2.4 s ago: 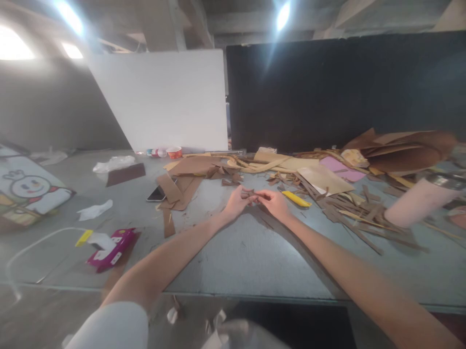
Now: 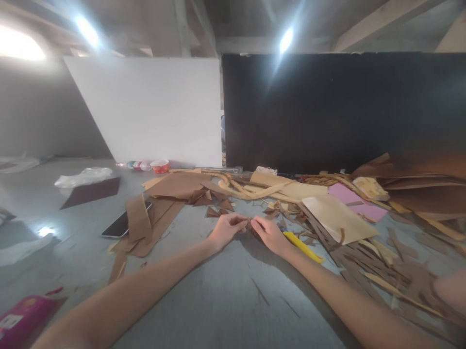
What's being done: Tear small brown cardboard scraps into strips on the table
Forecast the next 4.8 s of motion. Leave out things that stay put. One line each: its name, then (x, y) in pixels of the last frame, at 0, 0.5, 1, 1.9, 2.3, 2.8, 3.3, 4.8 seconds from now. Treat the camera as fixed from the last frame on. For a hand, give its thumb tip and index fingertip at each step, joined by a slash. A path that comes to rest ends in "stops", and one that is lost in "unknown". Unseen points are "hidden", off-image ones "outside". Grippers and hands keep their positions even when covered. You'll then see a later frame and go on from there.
left hand: (250, 222)/(249, 223) (250, 222)/(250, 218) (253, 227)/(250, 219) (230, 218)/(239, 210) (236, 224)/(244, 219) (237, 223)/(240, 217) (244, 218)/(245, 210) (249, 225)/(253, 220)
right hand: (252, 221)/(254, 230) (254, 221)/(252, 223) (255, 220)/(253, 221) (255, 221)/(257, 224) (256, 219)/(257, 221) (257, 221)/(256, 217) stops

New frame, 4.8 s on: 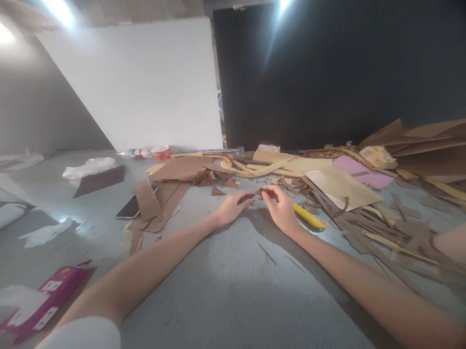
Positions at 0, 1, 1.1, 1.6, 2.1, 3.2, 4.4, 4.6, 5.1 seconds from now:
small brown cardboard scrap: (258, 193) (256, 195) (256, 195) (257, 195) (255, 197) (251, 198) stops
left hand: (252, 200)/(256, 196) (252, 199)/(251, 197) (251, 199)/(251, 198) (251, 199)/(250, 202) (253, 200)/(249, 202) (251, 193)/(243, 196) (250, 204)/(250, 199) (251, 206)/(253, 202) (253, 207)/(255, 203)
right hand: (263, 193)/(261, 191) (260, 195)/(259, 194) (260, 195)/(259, 194) (260, 194)/(258, 193) (259, 196)/(256, 195) (256, 201)/(253, 202) (257, 197)/(255, 198) (258, 197)/(257, 204) (258, 196)/(260, 199)

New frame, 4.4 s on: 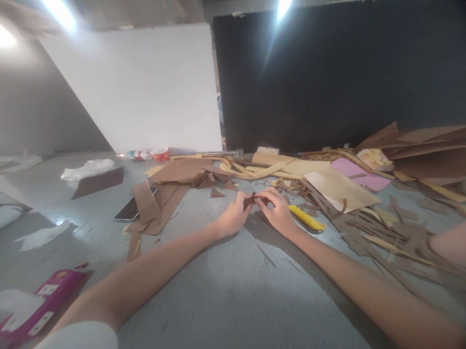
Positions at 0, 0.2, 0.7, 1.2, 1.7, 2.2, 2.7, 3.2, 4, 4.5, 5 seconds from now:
left hand: (250, 206)/(250, 201) (251, 208)/(252, 204) (253, 209)/(254, 205) (252, 208)/(253, 204) (251, 208)/(252, 202) (250, 209)/(252, 204) (250, 207)/(253, 200) (246, 198)/(248, 193) (251, 197)/(250, 187) (251, 199)/(251, 192) (252, 203)/(253, 192)

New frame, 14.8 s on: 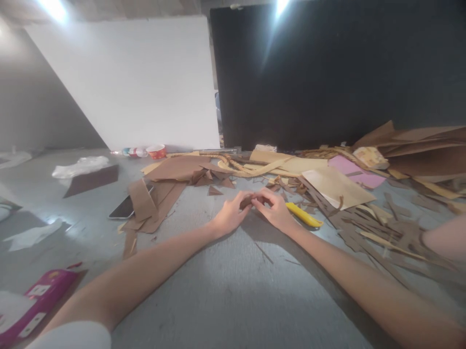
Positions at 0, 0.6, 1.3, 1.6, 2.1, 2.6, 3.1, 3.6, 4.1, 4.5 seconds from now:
small brown cardboard scrap: (247, 201) (246, 201) (247, 200) (247, 201) (247, 201) (248, 202) (251, 198) (251, 199) (258, 199) (255, 200)
triangular brown cardboard scrap: (213, 191) (213, 191) (213, 191) (213, 191) (213, 191) (213, 191) (213, 191) (237, 191) (246, 190) (245, 189)
angular brown cardboard scrap: (227, 183) (227, 183) (227, 183) (227, 183) (227, 183) (227, 183) (227, 183) (245, 188) (255, 189) (253, 190)
left hand: (250, 206)/(253, 197) (249, 206)/(251, 197) (249, 205)/(251, 196) (250, 205)/(251, 197) (251, 205)/(251, 195) (252, 207)/(253, 196) (244, 202)/(241, 192) (245, 204)/(251, 199) (248, 211)/(263, 210) (244, 208)/(257, 206)
right hand: (253, 200)/(251, 202) (252, 200)/(249, 202) (253, 200)/(253, 204) (252, 201)/(252, 203) (265, 189)/(257, 196) (253, 197)/(254, 202) (257, 194)/(258, 199) (257, 193)/(259, 199) (257, 195)/(257, 189) (259, 195)/(258, 188)

